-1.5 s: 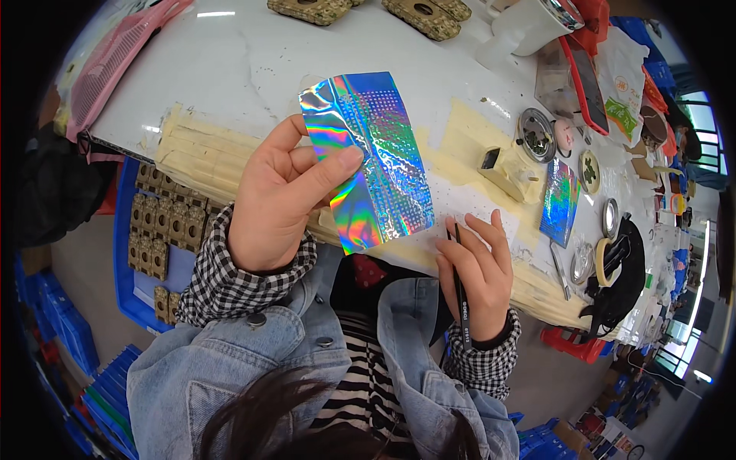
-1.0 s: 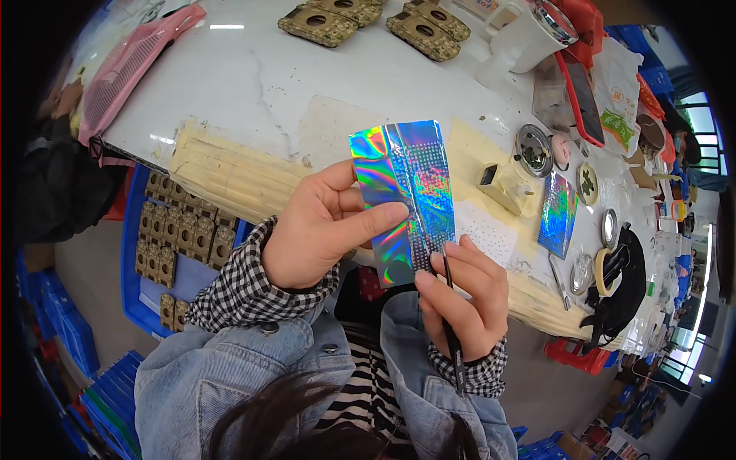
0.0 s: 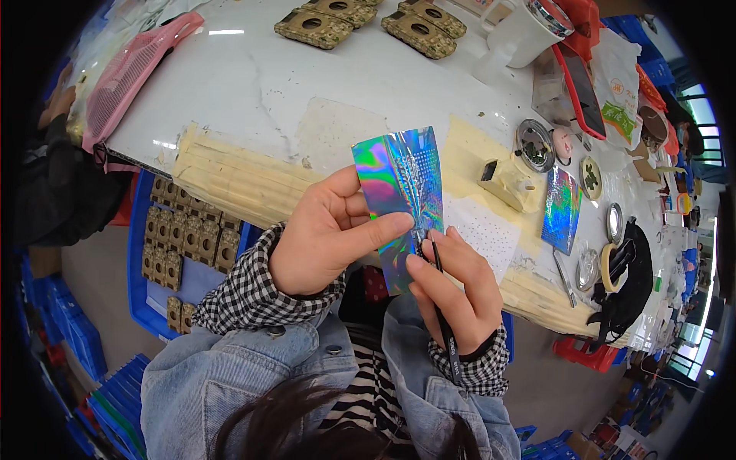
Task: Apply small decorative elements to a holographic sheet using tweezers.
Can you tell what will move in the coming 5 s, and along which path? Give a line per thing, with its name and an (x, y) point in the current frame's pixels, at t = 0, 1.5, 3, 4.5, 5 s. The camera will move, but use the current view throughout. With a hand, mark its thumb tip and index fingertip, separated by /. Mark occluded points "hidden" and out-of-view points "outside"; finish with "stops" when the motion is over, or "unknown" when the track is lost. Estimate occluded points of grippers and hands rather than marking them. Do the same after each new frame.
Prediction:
holographic dotted sheet: (401, 207) (410, 201) (440, 206) (378, 159) (369, 154)
black tweezers: (444, 316) (443, 301) (462, 318) (469, 305) (452, 288)
left hand: (400, 223)/(407, 181) (405, 209)/(409, 170) (434, 215)/(437, 174) (362, 158)/(362, 125) (347, 148)/(351, 120)
right hand: (408, 281)/(410, 259) (424, 279)/(421, 247) (428, 286)/(446, 260) (441, 279)/(456, 255) (433, 257)/(442, 244)

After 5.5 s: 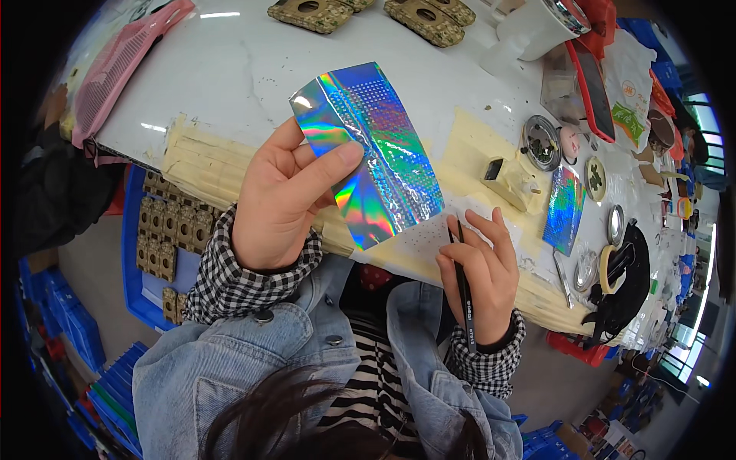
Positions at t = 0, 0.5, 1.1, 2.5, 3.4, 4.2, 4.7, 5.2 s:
holographic dotted sheet: (368, 155) (410, 194) (412, 198) (419, 202) (401, 181) (374, 165) (408, 191) (403, 192)
black tweezers: (463, 286) (467, 314) (456, 312) (440, 309) (459, 315) (456, 306) (475, 325) (444, 311)
left hand: (346, 153)/(353, 116) (395, 202)/(400, 141) (401, 206)/(403, 143) (409, 203)/(411, 158) (382, 178)/(385, 138) (349, 158)/(352, 121) (391, 192)/(403, 161) (396, 202)/(409, 179)
right hand: (442, 255)/(453, 248) (413, 296)/(449, 259) (409, 287)/(436, 254) (404, 282)/(414, 256) (419, 294)/(432, 267) (441, 273)/(449, 268) (427, 309)/(447, 287) (400, 286)/(413, 266)

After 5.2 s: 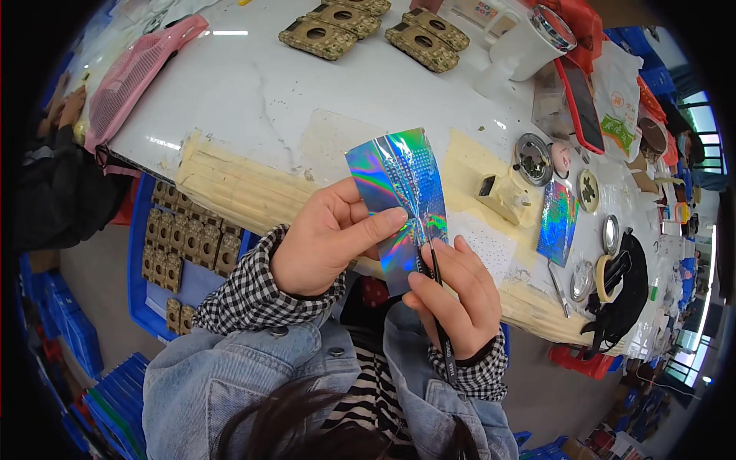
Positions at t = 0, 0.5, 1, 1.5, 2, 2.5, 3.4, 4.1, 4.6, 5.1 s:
holographic dotted sheet: (403, 207) (399, 204) (397, 201) (397, 200) (403, 208) (405, 208) (386, 186) (375, 176) (399, 202) (399, 208)
black tweezers: (442, 316) (440, 316) (441, 315) (439, 314) (430, 317) (430, 318) (444, 320) (456, 326) (437, 325) (433, 320)
left hand: (397, 216)/(408, 196) (399, 230)/(402, 173) (399, 229)/(396, 169) (398, 229)/(395, 168) (400, 226)/(399, 172) (402, 228)/(401, 174) (375, 193)/(367, 148) (367, 192)/(355, 144) (393, 226)/(385, 163) (397, 232)/(388, 171)
right hand: (401, 294)/(413, 274) (399, 292)/(412, 270) (398, 292)/(412, 271) (397, 290)/(409, 268) (402, 284)/(416, 253) (399, 290)/(409, 261) (412, 300)/(426, 271) (423, 299)/(441, 272) (398, 304)/(407, 272) (397, 299)/(405, 267)

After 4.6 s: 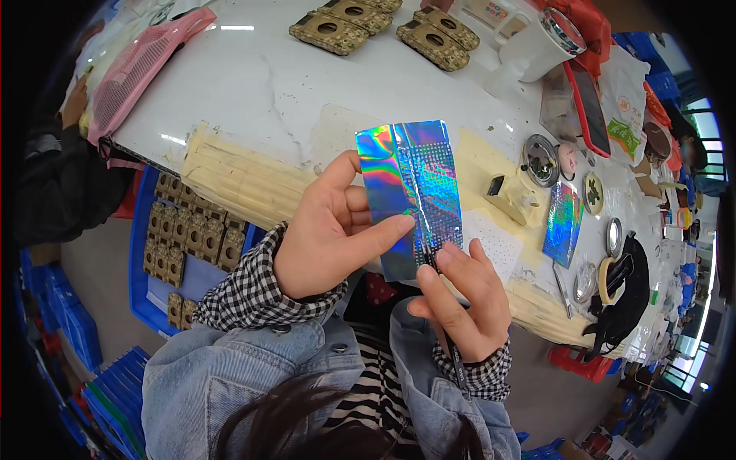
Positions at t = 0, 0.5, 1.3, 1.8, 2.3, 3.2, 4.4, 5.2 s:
holographic dotted sheet: (411, 199) (410, 205) (411, 212) (408, 212) (378, 178) (352, 162) (410, 218) (405, 216)
black tweezers: (446, 323) (442, 318) (442, 321) (443, 323) (447, 321) (441, 297) (447, 316) (447, 317)
left hand: (405, 223)/(397, 160) (408, 229)/(400, 168) (408, 234)/(402, 176) (407, 231)/(401, 173) (369, 195)/(356, 143) (342, 173)/(328, 132) (401, 236)/(395, 178) (401, 237)/(392, 177)
right hand: (407, 302)/(417, 270) (406, 296)/(416, 265) (406, 299)/(416, 269) (407, 303)/(416, 270) (412, 302)/(423, 271) (428, 269)/(431, 258) (412, 286)/(420, 266) (411, 285)/(418, 264)

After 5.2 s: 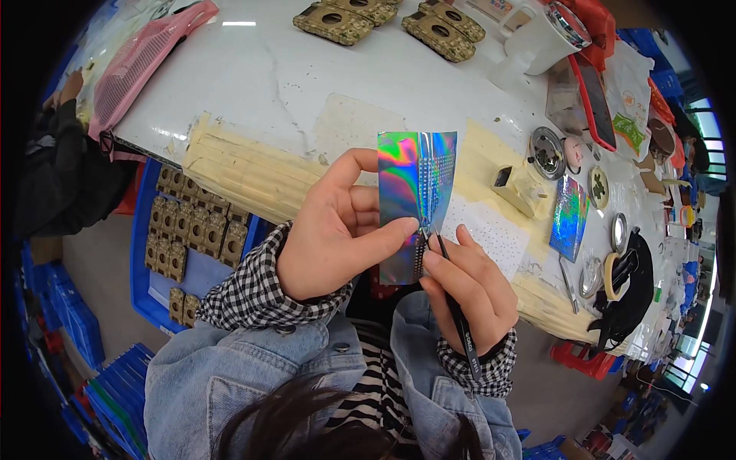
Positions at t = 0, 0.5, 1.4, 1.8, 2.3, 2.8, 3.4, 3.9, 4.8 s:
black tweezers: (455, 309) (456, 311) (454, 312) (451, 309) (451, 308) (452, 309) (440, 303) (439, 302) hidden
left hand: (409, 227)/(399, 166) (410, 230)/(397, 167) (411, 218)/(401, 167) (410, 218)/(400, 165) (409, 218)/(397, 167) (413, 218)/(398, 166) (412, 215)/(403, 170) stops

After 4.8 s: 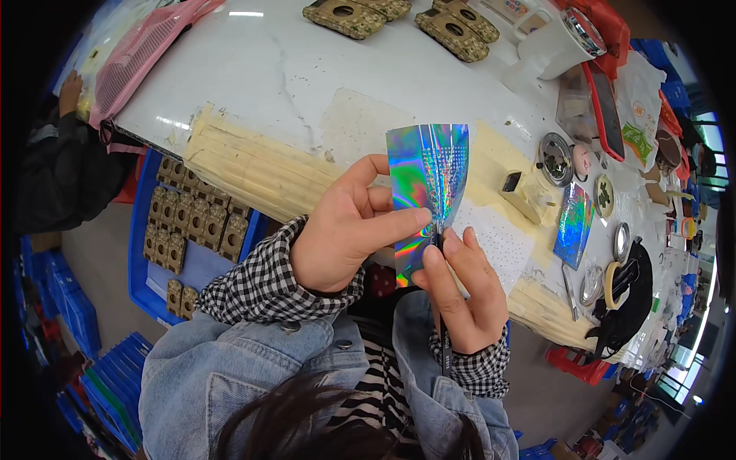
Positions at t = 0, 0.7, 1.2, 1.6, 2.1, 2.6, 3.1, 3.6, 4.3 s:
holographic dotted sheet: (425, 200) (425, 189) (393, 164) (388, 164) (387, 165) (431, 216) (443, 244) (447, 253) (443, 233)
black tweezers: hidden (456, 317) (451, 302) (446, 302) (501, 311) (602, 434) outside (517, 393) (479, 323)
left hand: (422, 214)/(416, 170) (409, 196)/(398, 153) (372, 166)/(361, 129) (369, 165)/(359, 127) (369, 169)/(360, 130) (411, 233)/(407, 168) (423, 259)/(423, 194) (430, 269)/(431, 203) (440, 253)/(434, 185)

